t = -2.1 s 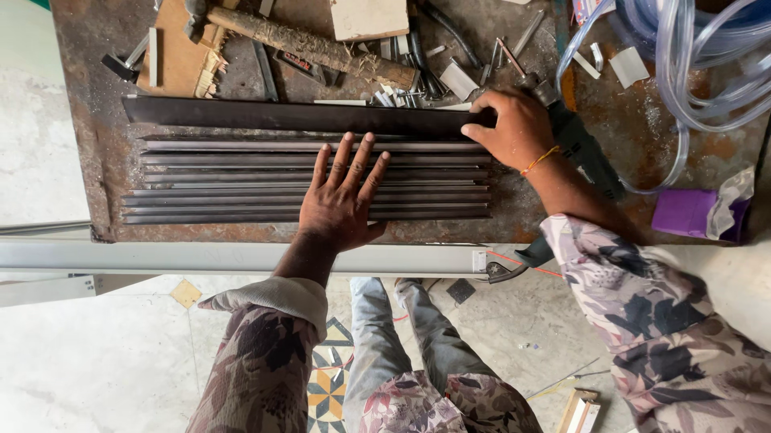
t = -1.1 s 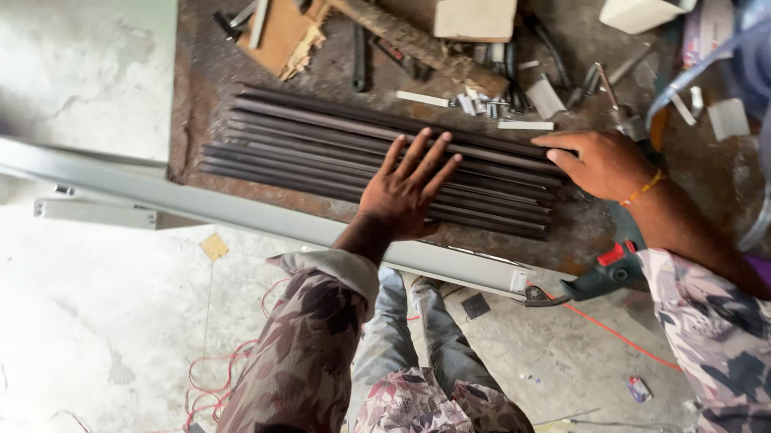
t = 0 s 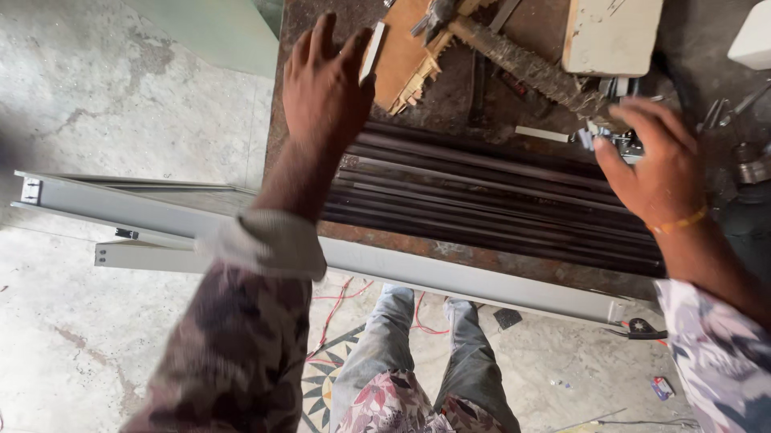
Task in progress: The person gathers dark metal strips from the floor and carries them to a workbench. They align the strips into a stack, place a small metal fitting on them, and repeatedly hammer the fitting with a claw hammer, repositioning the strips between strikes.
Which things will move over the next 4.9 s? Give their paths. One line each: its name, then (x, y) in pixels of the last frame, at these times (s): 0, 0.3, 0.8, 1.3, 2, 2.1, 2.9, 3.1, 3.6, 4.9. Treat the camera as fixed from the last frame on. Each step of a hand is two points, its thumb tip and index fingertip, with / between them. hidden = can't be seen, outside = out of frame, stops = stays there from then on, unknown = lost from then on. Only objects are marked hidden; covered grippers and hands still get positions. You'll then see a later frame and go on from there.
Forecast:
claw hammer with wooden handle: (512, 60) (517, 58) (521, 57) (496, 110) (440, 168) (437, 172) (425, 180) (423, 181) (412, 183) (399, 168)
small metal fitting: (315, 107) (303, 131) (282, 173) (315, 207) stops
left hand: (377, 80)/(369, 29) (346, 46)/(350, 37) (299, 189)/(271, 179) (334, 218)/(283, 211) (333, 211)/(290, 203) stops
right hand: (600, 143)/(619, 117) (557, 107)/(571, 77) (560, 100)/(571, 70) (534, 174)/(536, 168) (469, 236)/(470, 221) (467, 238)/(468, 221) (460, 242)/(462, 222) (460, 241)/(460, 220) (453, 237)/(461, 217) (434, 235)/(449, 221)

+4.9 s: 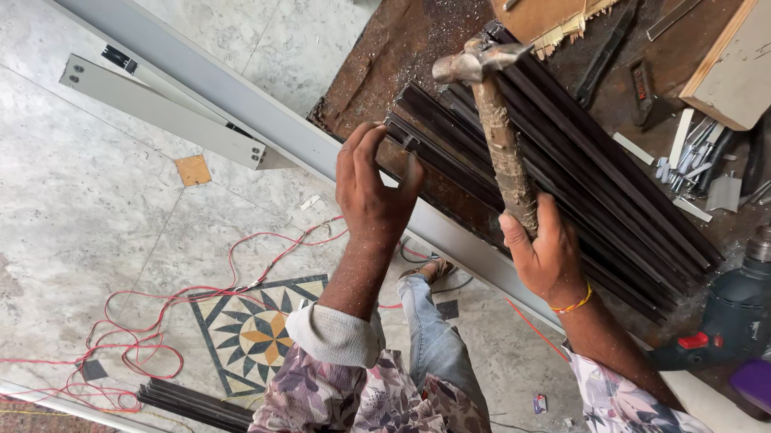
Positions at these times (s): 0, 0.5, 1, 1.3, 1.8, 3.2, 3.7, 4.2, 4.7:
claw hammer with wooden handle: (501, 135) (516, 129) (518, 132) (517, 134) (518, 135) (540, 140) (548, 127) stops
small metal fitting: (402, 137) (422, 109) (426, 109) (425, 107) (422, 111) (424, 115) (464, 107) stops
left hand: (410, 156)/(382, 127) (428, 127)/(405, 85) (431, 129)/(406, 84) (433, 129)/(405, 81) (431, 130)/(406, 88) (431, 130)/(410, 89) (468, 125)/(453, 80) stops
right hand: (504, 218)/(517, 209) (509, 214)/(517, 210) (510, 217)/(517, 212) (509, 217)/(517, 213) (510, 217)/(516, 212) (527, 223)/(543, 213) (530, 211)/(534, 194) stops

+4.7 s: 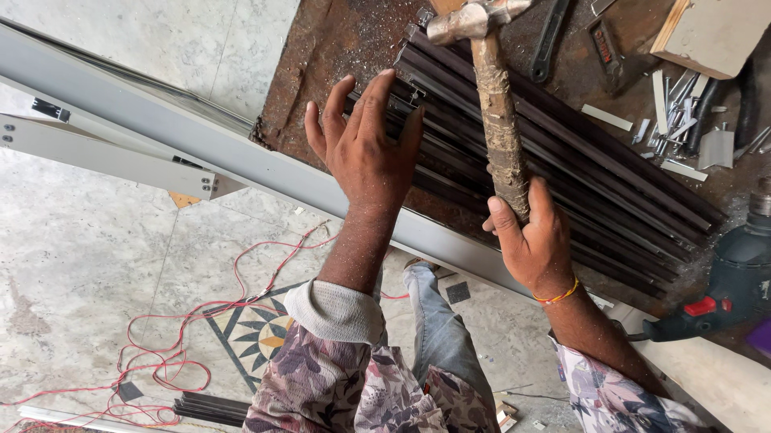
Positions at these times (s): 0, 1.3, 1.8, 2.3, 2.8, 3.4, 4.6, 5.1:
claw hammer with wooden handle: (498, 106) (543, 97) (503, 100) (500, 100) (500, 101) (492, 120) (532, 66) (531, 59)
small metal fitting: (408, 94) (408, 88) (429, 66) (417, 64) (416, 66) (420, 65) (409, 53) (411, 37)
left hand: (418, 112)/(388, 72) (416, 107)/(386, 62) (437, 86)/(405, 40) (427, 85)/(393, 42) (425, 85)/(392, 43) (429, 85)/(397, 43) (434, 64)/(388, 32) (424, 60)/(389, 16)
right hand: (493, 200)/(499, 177) (525, 196)/(544, 168) (510, 190)/(541, 152) (507, 190)/(536, 152) (508, 191)/(537, 153) (524, 211)/(558, 160) (529, 153)/(560, 98) (528, 154)/(559, 100)

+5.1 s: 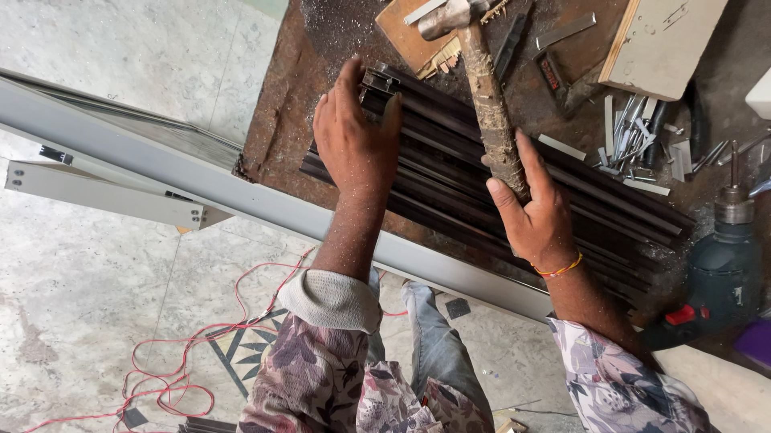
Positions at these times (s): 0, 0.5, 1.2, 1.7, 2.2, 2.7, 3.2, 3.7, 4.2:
claw hammer with wooden handle: (488, 96) (486, 98) (488, 102) (474, 116) (530, 82) (504, 65) (529, 48) (508, 66) (500, 74)
small metal fitting: (379, 82) (384, 83) (384, 84) (386, 79) (386, 80) (405, 49) (352, 33) (383, 66) (394, 66)
left hand: (394, 100)/(358, 65) (396, 101)/(363, 65) (396, 101)/(363, 65) (397, 98)/(364, 62) (396, 100)/(363, 62) (415, 73)/(380, 28) (368, 53)/(326, 9) (402, 66)/(364, 21) (407, 85)/(376, 45)
right hand: (492, 181)/(517, 132) (491, 178)/(516, 128) (491, 179)/(517, 129) (496, 210)/(520, 165) (520, 176)/(552, 123) (505, 145)/(538, 88) (526, 123)/(563, 98) (518, 141)/(552, 112) (515, 142)/(541, 120)

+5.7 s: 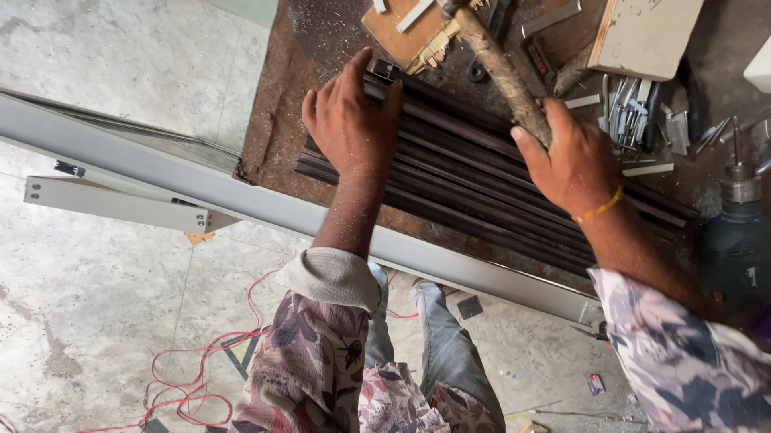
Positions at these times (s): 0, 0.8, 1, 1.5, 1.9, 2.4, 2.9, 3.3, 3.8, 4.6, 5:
claw hammer with wooden handle: (496, 66) (465, 96) (453, 107) (482, 93) (509, 67) (492, 70) (482, 72) (489, 68) (481, 84) (486, 78) (505, 80)
small metal fitting: (383, 70) (387, 66) (386, 67) (386, 65) (381, 67) (393, 83) hidden hidden hidden (392, 166) (419, 219)
left hand: (397, 84)/(363, 50) (400, 83)/(369, 49) (401, 82)/(368, 48) (402, 80)/(370, 44) (400, 84)/(360, 42) (398, 90)/(381, 51) (397, 57)/(388, 28) (352, 55)/(349, 23) (406, 170)/(412, 142) (408, 171)/(393, 137) (420, 230)/(417, 208)
right hand: (516, 131)/(541, 105) (486, 172)/(509, 141) (483, 175)/(503, 140) (494, 171)/(519, 143) (508, 138)/(535, 116) (488, 146)/(527, 112) (487, 143)/(519, 120) (490, 142)/(519, 129) (489, 147)/(515, 134) (487, 146)/(516, 136) (512, 160)/(541, 146)

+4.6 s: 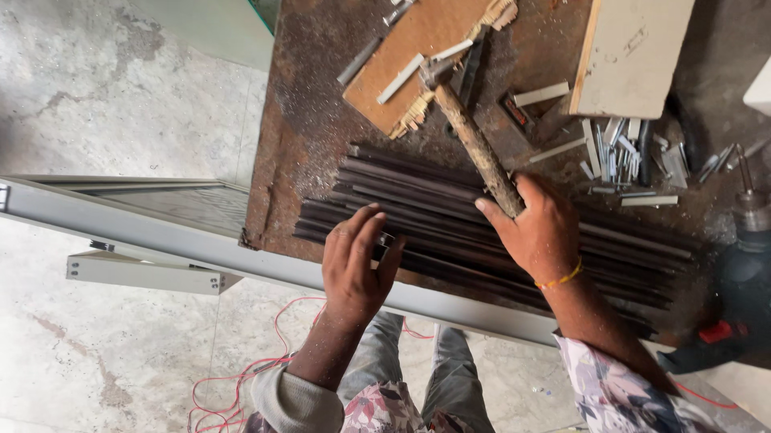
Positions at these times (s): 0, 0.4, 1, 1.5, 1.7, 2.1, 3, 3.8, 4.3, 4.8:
claw hammer with wooden handle: (472, 138) (487, 145) (729, 418) (718, 408) (721, 402) (701, 395) (736, 353) (757, 340) (712, 365) (705, 366)
small metal fitting: (384, 238) (415, 284) (691, 268) (682, 246) (679, 245) (676, 246) (673, 243) (675, 239) (677, 256) (672, 258)
left hand: (401, 238)/(382, 213) (418, 292)/(411, 275) (674, 276)/(696, 255) (673, 258)/(697, 222) (670, 253)/(687, 233) (670, 253)/(684, 236) (663, 250)/(681, 229) (663, 246)/(676, 219) (666, 262)/(679, 244) (658, 259)/(679, 249)
right hand: (479, 202)/(508, 189) (502, 219)/(531, 203) outside/(687, 417) outside/(688, 422) outside/(694, 415) (673, 430)/(679, 422) (712, 414)/(755, 391) (712, 392)/(762, 377) (681, 413)/(721, 395) (680, 415)/(717, 396)

